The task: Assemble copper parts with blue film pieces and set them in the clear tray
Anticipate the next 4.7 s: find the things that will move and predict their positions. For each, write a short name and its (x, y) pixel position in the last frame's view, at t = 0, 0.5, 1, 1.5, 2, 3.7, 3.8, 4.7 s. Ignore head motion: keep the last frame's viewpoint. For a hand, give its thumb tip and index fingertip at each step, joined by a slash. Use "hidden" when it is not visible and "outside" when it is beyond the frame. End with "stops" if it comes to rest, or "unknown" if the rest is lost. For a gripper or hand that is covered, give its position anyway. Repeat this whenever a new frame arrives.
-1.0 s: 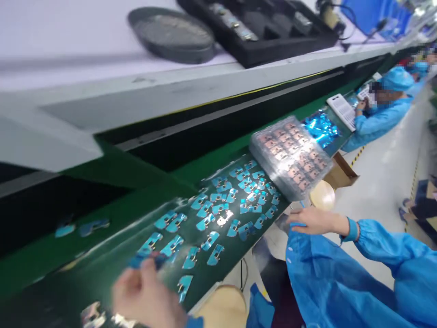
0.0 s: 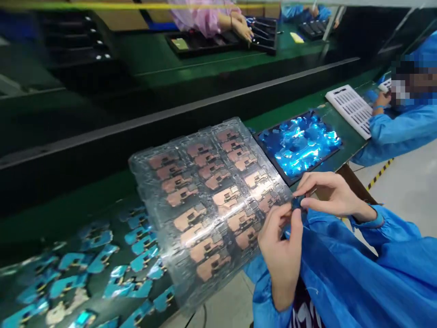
copper part with blue film: (298, 204) (331, 179) (315, 158) (315, 161) (306, 160) hidden hidden hidden
copper part with blue film: hidden (273, 123) (273, 123) (273, 123) (273, 123) (263, 116) (266, 109) (294, 168)
left hand: (294, 210)/(295, 208) (329, 179)/(333, 177) (318, 162)/(314, 161) (318, 160)/(310, 160) (308, 157)/(299, 157) unknown
right hand: (299, 205)/(295, 198) (334, 173)/(332, 172) (319, 155)/(317, 155) (321, 160)/(316, 163) (328, 161)/(325, 165) (267, 116)/(267, 114) (269, 112)/(268, 111) (308, 159)/(299, 159)

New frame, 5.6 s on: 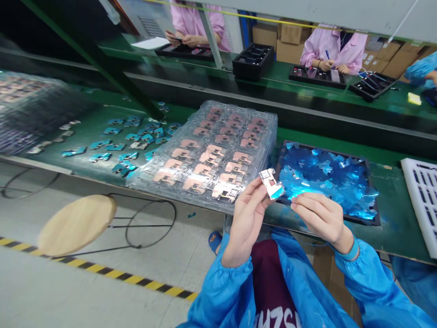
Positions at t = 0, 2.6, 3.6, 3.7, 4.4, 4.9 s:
copper part with blue film: hidden (57, 213) (240, 208) (244, 209) (252, 213) (245, 206)
left hand: (270, 184)/(268, 177) (87, 210)/(62, 208) (235, 212)/(233, 206) (239, 214)/(236, 209) (251, 216)/(250, 206) (240, 209)/(241, 200)
right hand: (299, 213)/(287, 214) (233, 212)/(224, 205) (241, 213)/(243, 210) (243, 212)/(245, 209) (262, 205)/(251, 203) (256, 230)/(242, 230)

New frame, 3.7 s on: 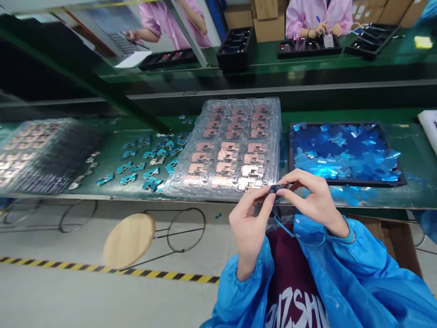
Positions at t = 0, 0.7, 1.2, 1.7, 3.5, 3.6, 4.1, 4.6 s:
copper part with blue film: (277, 189) (285, 191) (277, 186) (240, 173) hidden hidden hidden hidden
copper part with blue film: hidden hidden hidden hidden (139, 207) (195, 200) (267, 186) (276, 189)
left hand: (272, 194)/(269, 191) (285, 193)/(280, 186) (275, 188)/(269, 182) (241, 173)/(233, 167) (135, 210)/(135, 213) (179, 209)/(176, 205) (266, 194)/(263, 187) (272, 191)/(269, 182)
right hand: (277, 191)/(278, 189) (292, 182)/(283, 182) (292, 205)/(281, 207) (328, 155)/(325, 155) (259, 200)/(248, 188) (243, 207)/(235, 190) (275, 177)/(268, 180) (282, 180)/(272, 182)

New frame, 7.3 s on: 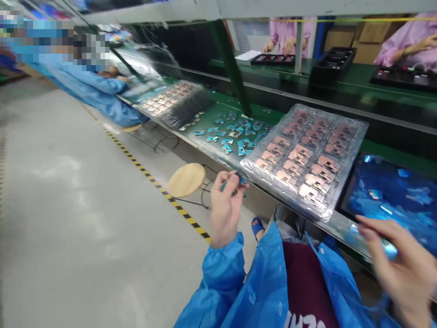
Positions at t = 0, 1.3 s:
copper part with blue film: (236, 181) (385, 229)
left hand: (236, 174)/(227, 180) (380, 235)/(370, 218)
right hand: (364, 232)/(363, 221) (400, 231)/(395, 221)

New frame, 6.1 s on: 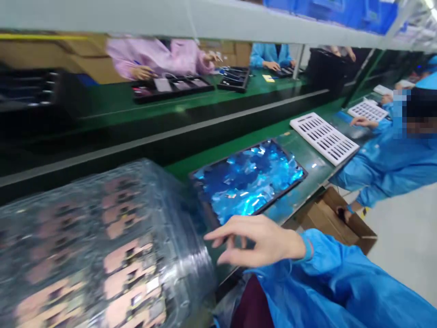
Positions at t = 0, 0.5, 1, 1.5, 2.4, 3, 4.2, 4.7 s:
copper part with blue film: hidden (245, 260) (243, 252) (257, 231) (242, 231) outside hidden hidden
right hand: (215, 269)/(205, 243) (246, 266)/(241, 260) (252, 247)/(247, 248) (266, 225)/(260, 222) (281, 252)/(271, 259) (257, 178)/(257, 179) (254, 205)/(244, 204) unknown

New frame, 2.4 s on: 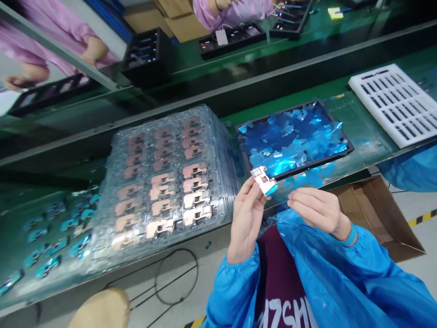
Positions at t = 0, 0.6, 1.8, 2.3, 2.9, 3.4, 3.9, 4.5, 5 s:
copper part with blue film: (264, 181) (149, 205) hidden hidden hidden hidden hidden hidden hidden
copper part with blue film: hidden hidden hidden hidden (271, 108) (243, 163) (252, 172) (241, 164) (167, 139)
left hand: (262, 180)/(261, 176) (140, 197)/(137, 196) (235, 106)/(233, 112) unknown
right hand: (295, 210)/(284, 212) (290, 142)/(289, 143) (280, 163)/(271, 160) unknown

